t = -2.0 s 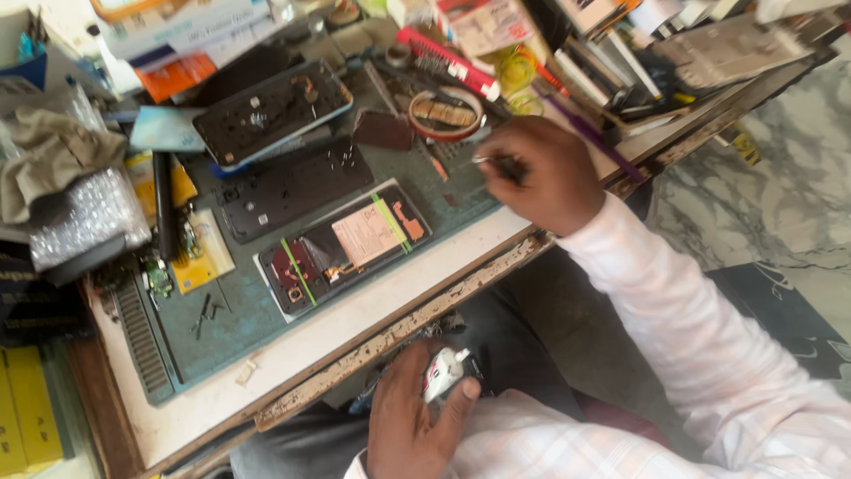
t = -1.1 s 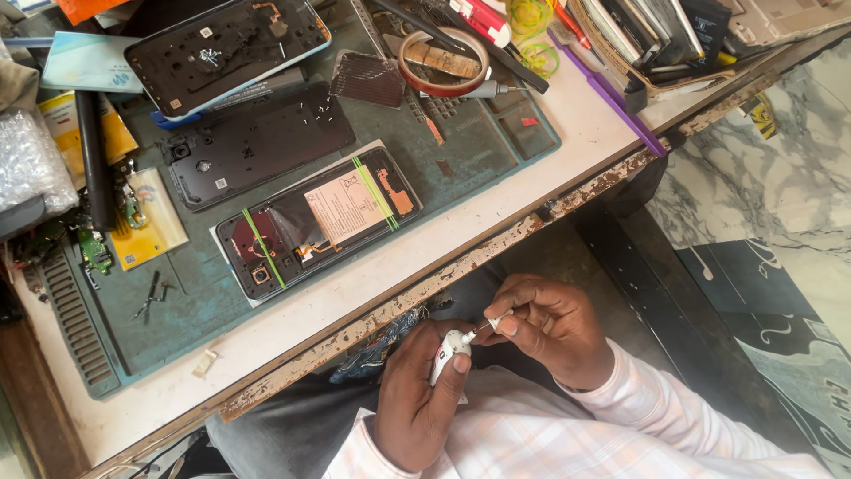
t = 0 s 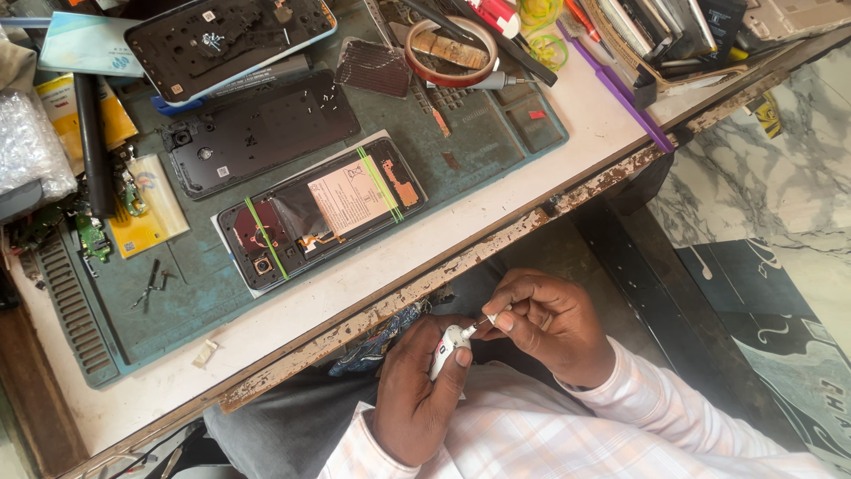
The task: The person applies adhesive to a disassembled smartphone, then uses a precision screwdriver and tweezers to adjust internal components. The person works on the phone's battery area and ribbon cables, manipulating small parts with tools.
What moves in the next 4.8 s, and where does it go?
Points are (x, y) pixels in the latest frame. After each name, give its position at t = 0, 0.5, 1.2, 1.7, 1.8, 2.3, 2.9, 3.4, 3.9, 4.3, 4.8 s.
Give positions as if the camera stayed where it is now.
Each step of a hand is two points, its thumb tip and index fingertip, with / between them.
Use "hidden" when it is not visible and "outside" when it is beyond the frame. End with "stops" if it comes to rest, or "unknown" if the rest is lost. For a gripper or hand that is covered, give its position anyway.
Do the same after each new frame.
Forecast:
white glue tube with red print: (449, 353) (450, 356) (453, 362) (458, 362) (460, 364) (473, 282) outside stops
small white glue cap with pin: (493, 318) (493, 317) (475, 346) (483, 346) (487, 345) (530, 240) hidden hidden hidden hidden hidden
red tape roll: (451, 51) (451, 51) (451, 51) (451, 51) (451, 51) (451, 51) (451, 51) (468, 18) hidden hidden hidden
gray precision screwdriver: (492, 81) (492, 81) (492, 81) (492, 81) (492, 81) (492, 81) (492, 81) (492, 81) (492, 81) (461, 77) (400, 40)
left hand: (466, 346)/(470, 332) (473, 354)/(467, 327) (479, 363)/(468, 336) (484, 367)/(454, 303) (482, 368)/(450, 297) (454, 391)/(388, 311) (322, 295)/(300, 271) (328, 298)/(313, 276) (325, 293)/(316, 274) (321, 290)/(310, 275) (318, 294)/(308, 277)
right hand: (504, 318)/(490, 313) (505, 320)/(492, 314) (474, 339)/(491, 339) (479, 348)/(500, 336) (490, 353)/(506, 341) (526, 244)/(533, 235) (485, 32)/(497, 17) (494, 7)/outside outside (485, 93)/(498, 70) (400, 69)/(423, 30)

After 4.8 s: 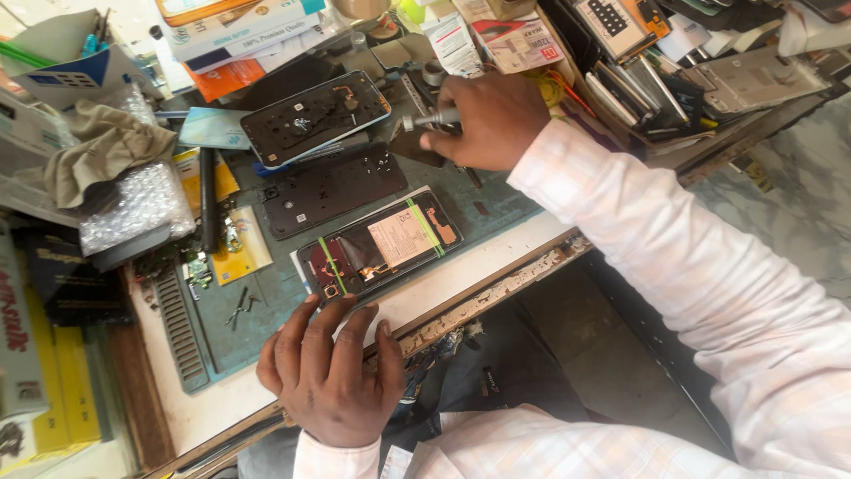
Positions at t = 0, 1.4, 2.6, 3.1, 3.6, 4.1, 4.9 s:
gray precision screwdriver: (437, 120) (427, 86) (415, 101) (425, 94) (492, 166) (487, 180) (469, 184)
left hand: (377, 323)/(369, 308) (366, 315)/(308, 281) (361, 313)/(317, 287) stops
right hand: (438, 141)/(456, 112) (414, 119)/(416, 86) (405, 135)/(407, 61) (414, 125)/(427, 42) (489, 191)/(511, 122) (488, 207)/(505, 148) (474, 209)/(476, 147)

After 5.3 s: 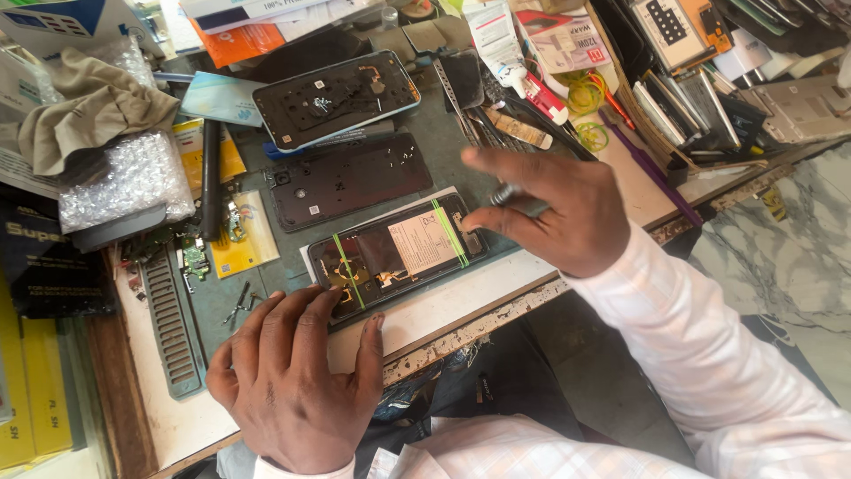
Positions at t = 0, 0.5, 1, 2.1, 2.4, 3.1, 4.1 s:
gray precision screwdriver: (503, 194) (506, 195) (501, 196) (496, 200) (493, 203) (446, 100) (506, 144)
right hand: (478, 225)/(467, 141) (480, 222)/(470, 154) (475, 228)/(465, 154) (481, 229)/(467, 154) (478, 224)/(463, 156) (430, 126)/(434, 63) (488, 150)/(514, 88)

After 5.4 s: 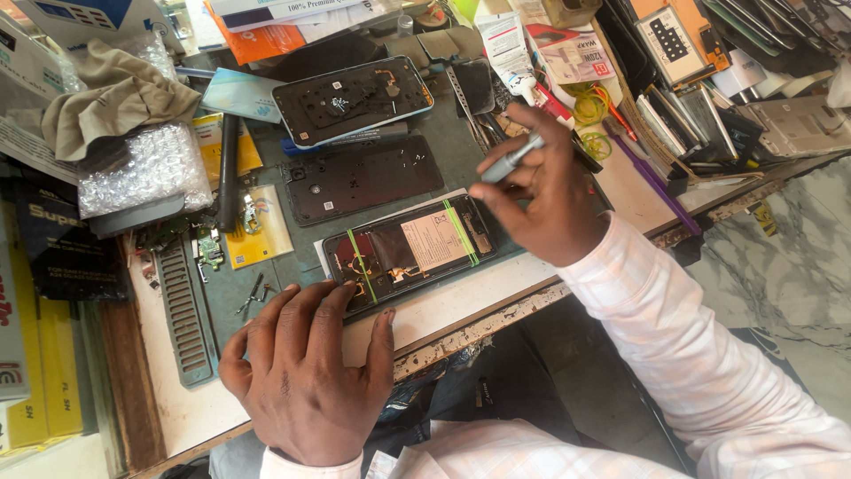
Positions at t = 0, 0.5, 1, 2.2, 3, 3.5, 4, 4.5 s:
gray precision screwdriver: (505, 164) (492, 182) (499, 167) (496, 155) (482, 152) stops
right hand: (481, 190)/(516, 109) (476, 194)/(495, 140) (484, 187)/(503, 125) (475, 183)/(495, 104) (471, 177)/(463, 101) (475, 177)/(466, 106) stops

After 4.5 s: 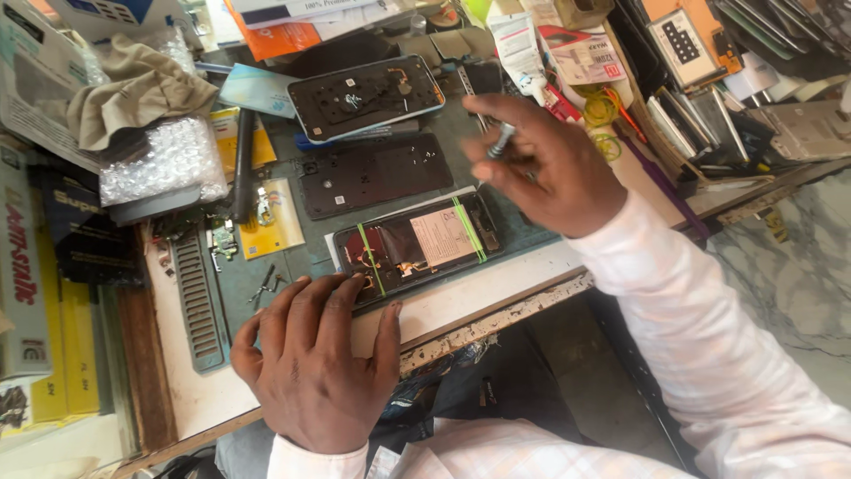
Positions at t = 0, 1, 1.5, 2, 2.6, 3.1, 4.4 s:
gray precision screwdriver: (499, 144) (502, 151) (496, 104) (450, 106) (567, 187) (565, 215) (559, 217)
right hand: (485, 174)/(479, 106) (480, 180)/(482, 103) (475, 124)/(490, 57) (431, 129)/(442, 75) (550, 195)/(586, 133) (552, 229)/(588, 173) (542, 232)/(573, 178)

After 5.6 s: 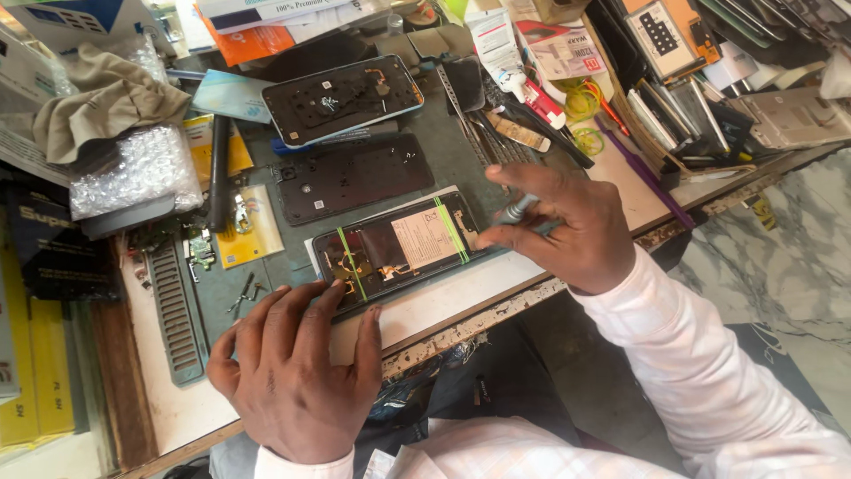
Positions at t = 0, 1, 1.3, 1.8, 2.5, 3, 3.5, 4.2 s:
gray precision screwdriver: (516, 210) (515, 218) (511, 213) (510, 214) (436, 93) (419, 104) (500, 158) (498, 272)
left hand: (367, 314)/(334, 290) (370, 313)/(336, 287) (366, 315)/(332, 289) (365, 315)/(332, 289) (372, 314)/(335, 290) (370, 314)/(334, 289) (370, 316)/(334, 288) (434, 323)/(412, 305)
right hand: (494, 236)/(493, 165) (493, 245)/(488, 172) (495, 245)/(490, 168) (492, 244)/(483, 171) (426, 105)/(432, 58) (410, 111)/(418, 68) (493, 164)/(517, 111) (495, 286)/(525, 246)

